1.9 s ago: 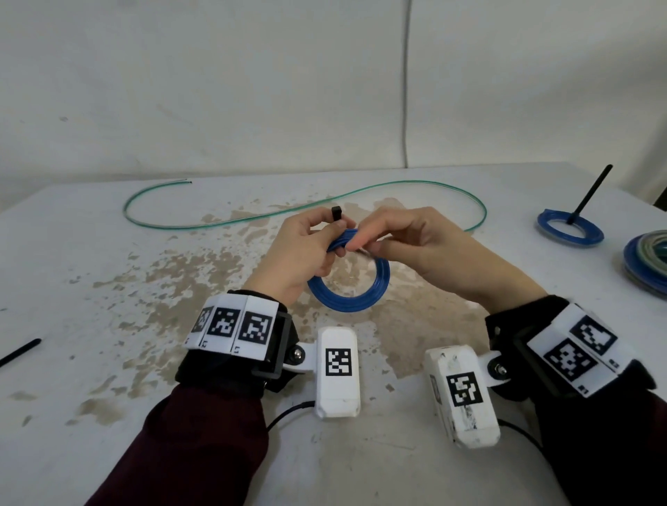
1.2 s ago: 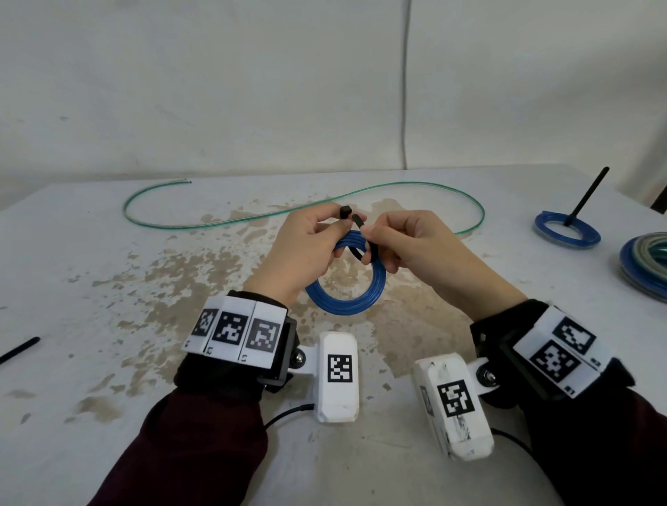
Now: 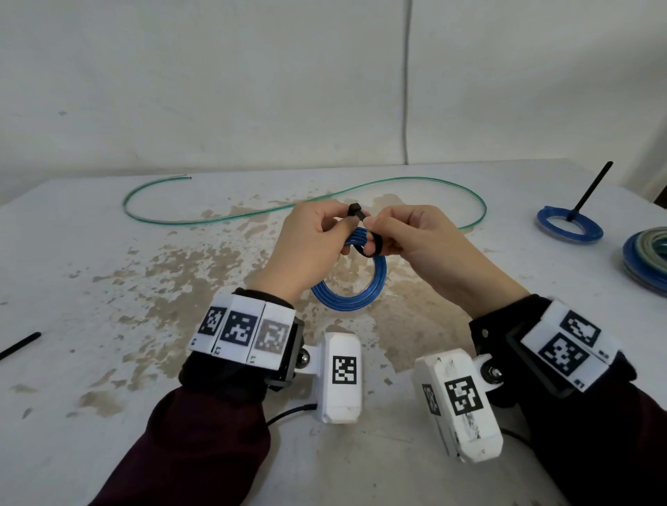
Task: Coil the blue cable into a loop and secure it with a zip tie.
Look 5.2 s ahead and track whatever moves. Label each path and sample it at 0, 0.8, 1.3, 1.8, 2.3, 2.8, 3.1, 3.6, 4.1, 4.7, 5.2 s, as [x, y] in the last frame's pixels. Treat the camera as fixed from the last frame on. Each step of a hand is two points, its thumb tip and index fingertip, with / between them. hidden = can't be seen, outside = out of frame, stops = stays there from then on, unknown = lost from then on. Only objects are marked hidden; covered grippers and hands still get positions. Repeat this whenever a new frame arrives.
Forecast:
coiled blue cable: [349, 271] [364, 288] [360, 275] [367, 284] [364, 279] [371, 278] [364, 285] [378, 265] [374, 272] [375, 270] [378, 265]
black zip tie: [367, 235] [393, 230] [378, 214] [393, 212] [369, 222] [382, 204] [382, 206] [388, 201] [382, 186] [393, 187] [373, 194]
left hand: [349, 214]/[366, 212] [376, 227]/[403, 234] [365, 217]/[389, 230] [375, 225]/[388, 246] [362, 222]/[373, 243] [394, 209]/[381, 243] [384, 225]/[378, 246] [378, 218]/[396, 226] [369, 219]/[383, 228] [389, 217]/[400, 226] [374, 224]/[393, 219]
right hand: [366, 220]/[365, 243] [398, 192]/[409, 200] [389, 193]/[375, 205] [381, 210]/[399, 224] [368, 220]/[362, 232] [373, 212]/[379, 222] [372, 214]/[382, 227] [386, 199]/[378, 210] [377, 204]/[381, 214] [385, 200]/[392, 211] [387, 218]/[374, 207]

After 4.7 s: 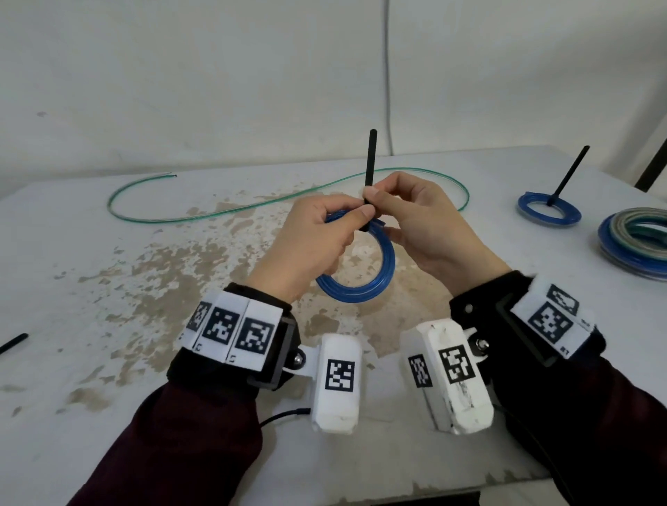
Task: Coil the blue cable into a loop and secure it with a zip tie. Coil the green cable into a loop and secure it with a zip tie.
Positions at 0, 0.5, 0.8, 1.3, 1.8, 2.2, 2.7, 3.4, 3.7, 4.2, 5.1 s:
coiled blue cable: [354, 259] [358, 254] [357, 263] [352, 269] [450, 219] [528, 182] [549, 195] [549, 201] stops
black zip tie: [370, 177] [352, 185] [373, 185] [372, 184] [431, 156] [493, 142] [501, 166] [493, 184] stops
green cable: [290, 196] [290, 196] [290, 196] [290, 196] [290, 196] [290, 196] [290, 196] [290, 196] [303, 192] [236, 210] [309, 235]
left hand: [367, 206]/[378, 215] [352, 214]/[372, 208] [360, 210]/[378, 222] [366, 217]/[371, 231] [435, 188]/[440, 188] [513, 172]/[518, 171] [534, 188]/[525, 193] [479, 187]/[465, 192] [452, 216]/[434, 209] [397, 165]/[404, 183] [285, 217]/[301, 205]
right hand: [363, 190]/[370, 201] [365, 208]/[352, 198] [363, 195]/[367, 208] [358, 202]/[366, 214] [475, 184]/[458, 203] [533, 237]/[528, 256] [541, 242]/[526, 256] [541, 234]/[539, 247] [540, 233]/[538, 248] [533, 217]/[525, 230] [324, 186]/[329, 195]

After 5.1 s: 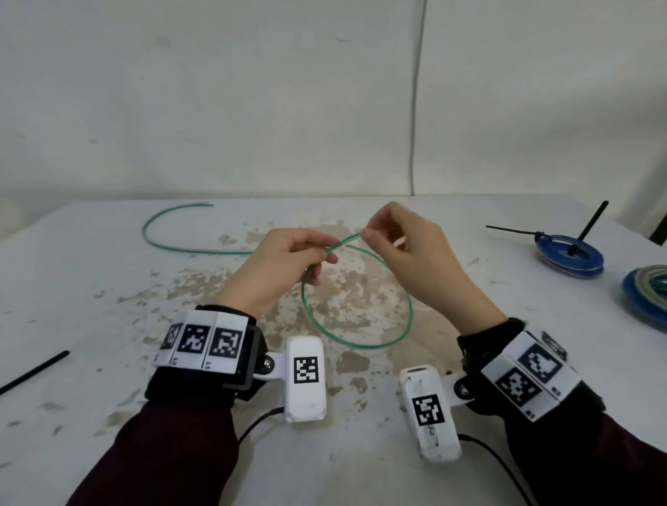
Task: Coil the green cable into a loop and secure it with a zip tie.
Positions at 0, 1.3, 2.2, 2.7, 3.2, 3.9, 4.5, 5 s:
green cable: [328, 266] [343, 259] [354, 280] [349, 276] [351, 280] [353, 254] [358, 271] [360, 250]
left hand: [322, 254]/[338, 243] [321, 226]/[340, 246] [358, 234]/[360, 281] [348, 241]/[362, 261] [355, 243]/[361, 271] [349, 220]/[340, 258] [368, 236]/[371, 276] [351, 215]/[353, 252]
right hand: [364, 229]/[367, 237] [370, 248]/[389, 245] [359, 252]/[361, 255] [380, 244]/[379, 234] [368, 246]/[362, 272] [386, 226]/[375, 240] [376, 228]/[375, 260] [386, 227]/[378, 242]

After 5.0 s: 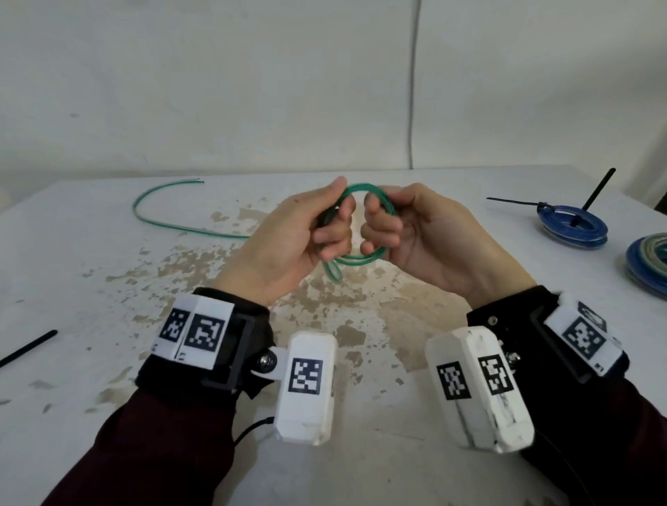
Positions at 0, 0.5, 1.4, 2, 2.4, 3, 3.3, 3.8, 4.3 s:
green cable: [357, 226] [361, 248] [367, 238] [367, 256] [372, 234] [371, 261] [360, 260] [358, 152] [357, 166]
left hand: [343, 181]/[346, 220] [364, 206]/[369, 242] [356, 200]/[375, 231] [365, 220]/[368, 255] [356, 197]/[350, 233] [366, 214]/[360, 254] [355, 214]/[345, 253] [361, 99]/[331, 131] [358, 114]/[343, 150]
right hand: [381, 194]/[373, 209] [376, 194]/[376, 233] [373, 191]/[385, 218] [369, 206]/[380, 244] [388, 193]/[383, 220] [371, 203]/[380, 241] [372, 203]/[374, 250] [368, 106]/[370, 131] [356, 114]/[367, 146]

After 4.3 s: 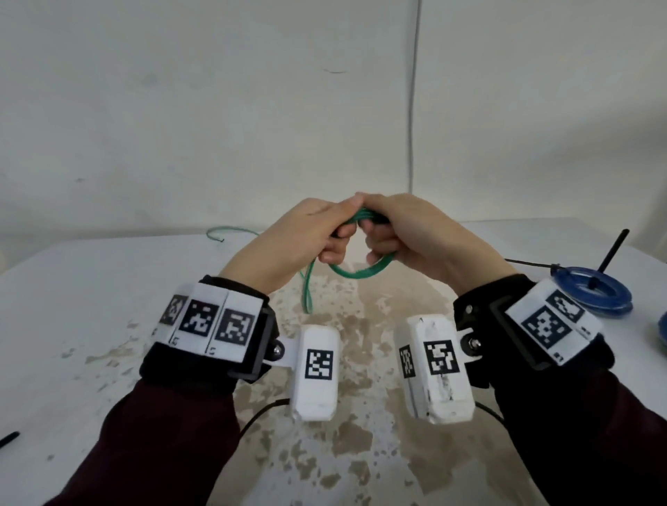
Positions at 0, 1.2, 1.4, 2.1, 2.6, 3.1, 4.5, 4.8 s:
green cable: [357, 244] [351, 226] [356, 214] [345, 229] [361, 228] [362, 220] [342, 207] [351, 230]
left hand: [358, 192]/[342, 230] [348, 161]/[338, 212] [340, 169]/[347, 213] [342, 160]/[339, 211] [354, 172]/[350, 218] [353, 175]/[337, 213] [330, 142]/[321, 210] [345, 161]/[319, 210]
right hand: [356, 190]/[368, 224] [361, 160]/[363, 200] [379, 155]/[370, 188] [353, 167]/[364, 203] [366, 173]/[372, 214] [379, 164]/[371, 204] [359, 156]/[358, 189] [366, 154]/[367, 208]

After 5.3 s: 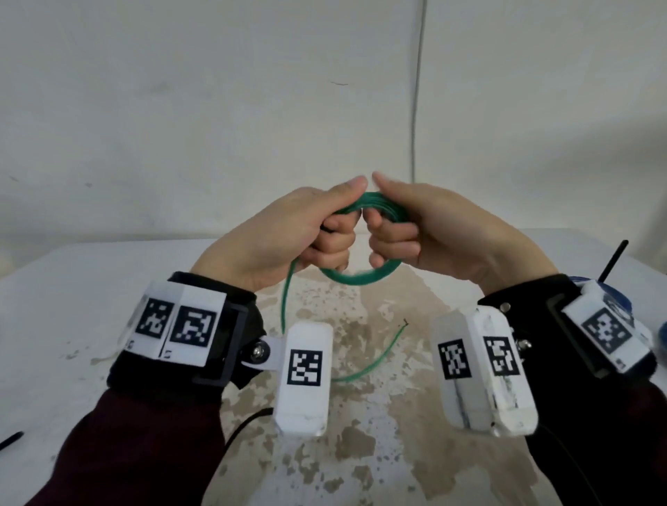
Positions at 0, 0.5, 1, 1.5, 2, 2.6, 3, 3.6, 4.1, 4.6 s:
green cable: [361, 239] [362, 225] [361, 227] [359, 210] [366, 213] [374, 230] [361, 245] [356, 208] [361, 216] [355, 197]
left hand: [361, 173]/[326, 216] [353, 159]/[338, 213] [353, 166]/[333, 215] [334, 151]/[331, 202] [352, 156]/[359, 214] [366, 164]/[367, 218] [371, 176]/[350, 229] [335, 140]/[358, 191] [346, 150]/[348, 204] [325, 133]/[326, 185]
right hand: [371, 170]/[376, 217] [368, 165]/[382, 199] [376, 168]/[384, 205] [382, 155]/[372, 190] [380, 153]/[379, 191] [377, 169]/[379, 207] [370, 185]/[368, 228] [380, 154]/[368, 183] [373, 166]/[368, 202] [380, 164]/[355, 184]

